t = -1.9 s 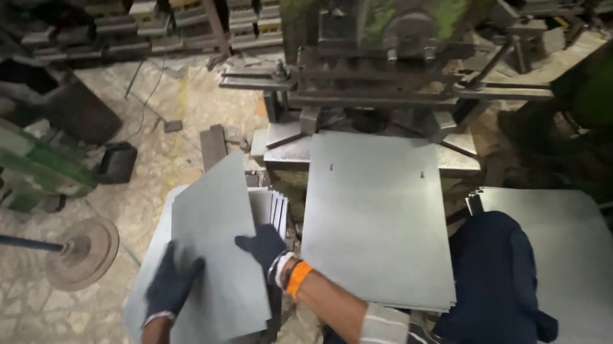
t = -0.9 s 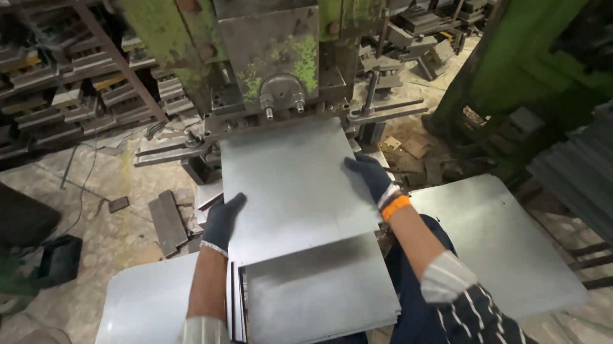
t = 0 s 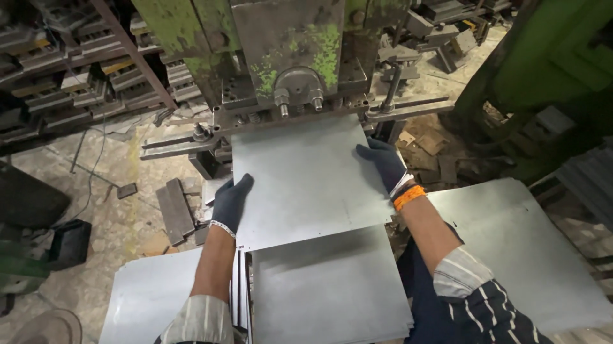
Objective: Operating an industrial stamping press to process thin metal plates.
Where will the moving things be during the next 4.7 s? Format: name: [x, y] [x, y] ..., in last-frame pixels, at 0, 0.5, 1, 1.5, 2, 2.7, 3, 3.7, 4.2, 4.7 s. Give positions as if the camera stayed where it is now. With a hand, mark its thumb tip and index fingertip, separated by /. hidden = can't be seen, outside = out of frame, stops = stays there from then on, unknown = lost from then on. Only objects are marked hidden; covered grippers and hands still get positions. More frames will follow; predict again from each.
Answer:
thin metal plate: [306, 180] [296, 182] [295, 183] [295, 192] [313, 297] [309, 274] [323, 265] stops
thin metal plate: [158, 301] [158, 301] [158, 301] [158, 301] [158, 301] [158, 301] [158, 301] [158, 301] outside [215, 300]
left hand: [252, 175]/[244, 177] [248, 174]/[240, 176] [246, 174]/[239, 178] [246, 180]/[242, 176] [259, 272]/[251, 275] [272, 235]/[248, 216] [230, 251]/[218, 238] [165, 321]/[137, 320] [174, 322]/[152, 314] [162, 299]/[171, 295]
right hand: [354, 150]/[360, 140] [351, 151]/[356, 144] [350, 151]/[354, 148] [348, 156]/[356, 143] [373, 245]/[370, 231] [354, 220]/[372, 202] [259, 262]/[255, 236] [223, 298]/[230, 307] [209, 309]/[215, 311] [289, 244]/[290, 235]

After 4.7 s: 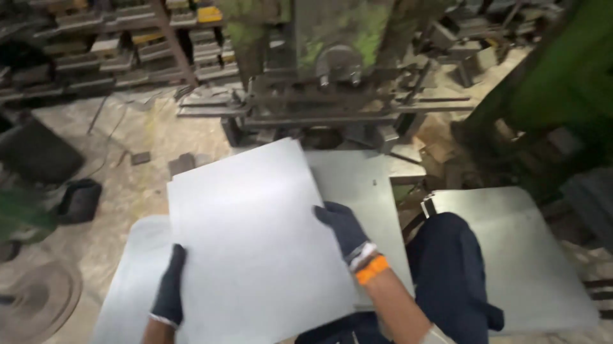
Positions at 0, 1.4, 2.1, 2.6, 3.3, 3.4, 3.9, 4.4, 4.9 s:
thin metal plate: [259, 244] [348, 141] [346, 147] [345, 144] [339, 145] [341, 147] [338, 153] [347, 228] [346, 227]
left hand: [186, 253]/[192, 252] [286, 131]/[276, 134] [283, 134]/[274, 139] [284, 131]/[274, 137] [284, 131]/[273, 135] [285, 130]/[273, 136] [285, 131]/[272, 138] [283, 223]/[271, 207] [300, 201]/[276, 185]
right hand: [318, 213]/[317, 207] [381, 122]/[386, 118] [383, 125]/[387, 122] [377, 130]/[380, 124] [378, 129]/[382, 126] [375, 129]/[380, 126] [376, 132]/[381, 121] [395, 212]/[394, 194] [383, 202]/[397, 191]

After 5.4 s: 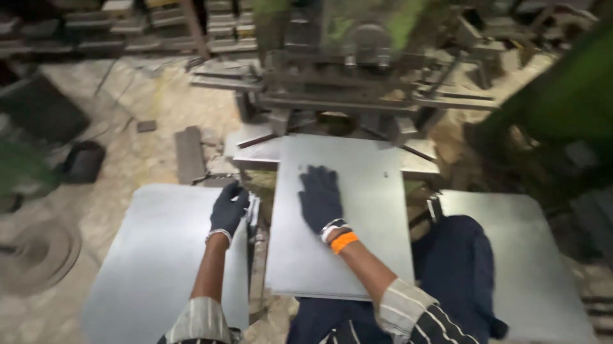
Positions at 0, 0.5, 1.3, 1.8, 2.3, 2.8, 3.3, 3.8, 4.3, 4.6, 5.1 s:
thin metal plate: [168, 263] [178, 259] [218, 218] [342, 173] [345, 146] [349, 139] [345, 141] [340, 146] [340, 150] [332, 219] [333, 215]
left hand: [248, 189]/[239, 183] [115, 227]/[72, 218] [164, 234]/[160, 228] [282, 173]/[272, 165] [296, 133]/[287, 129] [303, 124]/[290, 124] [302, 124]/[288, 124] [301, 125]/[285, 126] [302, 140]/[288, 131] [291, 197]/[280, 193] [302, 180]/[277, 163]
right hand: [304, 193]/[305, 173] [227, 226]/[250, 221] [270, 190]/[266, 189] [393, 165]/[408, 150] [396, 126]/[399, 122] [395, 118]/[400, 113] [392, 122]/[398, 119] [392, 122]/[394, 121] [388, 140]/[400, 125] [388, 195]/[390, 183] [387, 192]/[398, 185]

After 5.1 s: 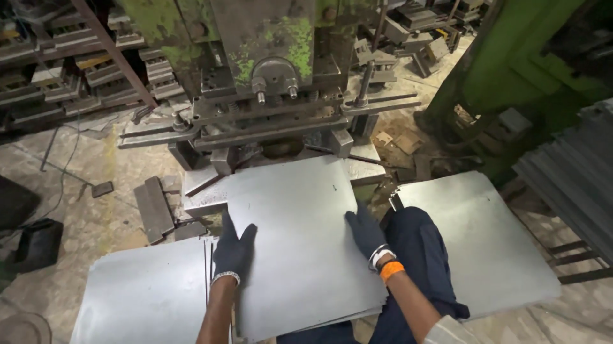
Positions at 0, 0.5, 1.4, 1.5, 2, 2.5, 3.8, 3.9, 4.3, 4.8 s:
thin metal plate: [302, 244] [303, 247] [300, 264] stops
thin metal plate: [144, 291] [144, 291] [144, 291] [144, 291] [129, 320] [258, 231] [284, 171] [284, 169] [282, 172] [281, 176]
left hand: [254, 221]/[226, 208] [253, 214]/[229, 206] [71, 320]/[30, 324] [132, 322]/[106, 321] [108, 311]/[101, 302] [195, 264]/[194, 250] [233, 160]/[224, 162] [232, 160]/[224, 162] [228, 161]/[220, 165] [225, 161]/[216, 166]
right hand: [347, 209]/[358, 197] [343, 214]/[357, 203] [196, 295]/[210, 291] [196, 299]/[204, 303] [155, 303]/[170, 297] [314, 210]/[311, 198] [327, 137]/[334, 132] [329, 136]/[334, 131] [325, 137]/[330, 133] [323, 139]/[328, 135]

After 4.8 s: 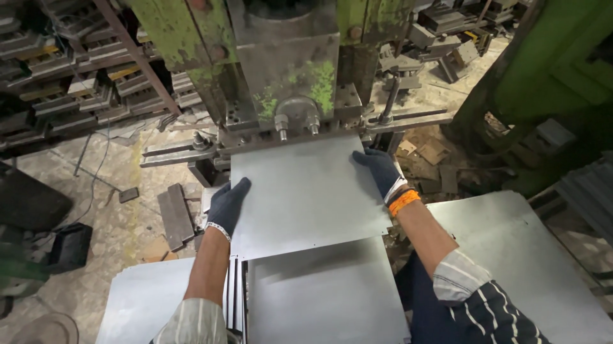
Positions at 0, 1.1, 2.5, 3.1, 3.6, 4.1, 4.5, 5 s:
thin metal plate: [306, 196] [326, 267] [407, 293] [511, 261] [498, 254] [512, 266] [508, 270] [510, 270]
stack of punched metal plates: [324, 296] [324, 296] [427, 291] [533, 261] [513, 255] [529, 267] [518, 270] [512, 272]
left hand: [248, 181]/[239, 184] [268, 261]/[245, 237] [314, 282]/[303, 276] [448, 259]/[419, 248] [441, 245]/[412, 212] [442, 247]/[412, 205] [439, 245]/[413, 209] [437, 247]/[419, 221]
right hand: [352, 157]/[357, 152] [376, 238]/[387, 216] [481, 274]/[473, 280] [534, 237]/[551, 237] [509, 242]/[542, 238] [510, 238]/[536, 233] [508, 240]/[533, 238] [488, 242]/[496, 226]

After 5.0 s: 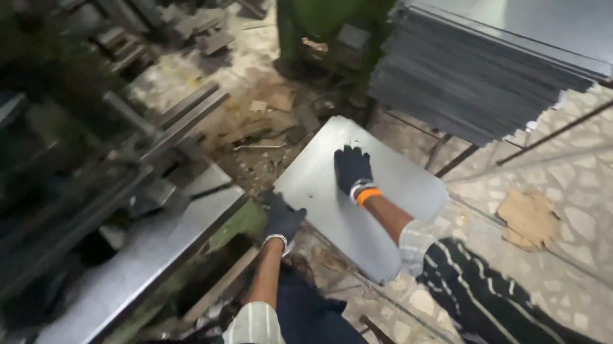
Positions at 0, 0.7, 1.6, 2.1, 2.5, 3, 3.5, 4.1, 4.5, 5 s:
thin metal plate: outside outside outside outside outside [87, 306] [77, 308] [76, 305] [76, 307] outside
left hand: [304, 207]/[279, 193] outside outside outside outside [63, 306]/[64, 307] [50, 308]/[52, 312] [40, 309]/[41, 311] [50, 308]/[50, 309] outside
right hand: [340, 172]/[338, 154] outside outside outside [172, 259]/[181, 225] [158, 191]/[167, 169] [155, 191]/[160, 174] [158, 184]/[163, 168] [164, 190]/[169, 173] [241, 275]/[236, 262]

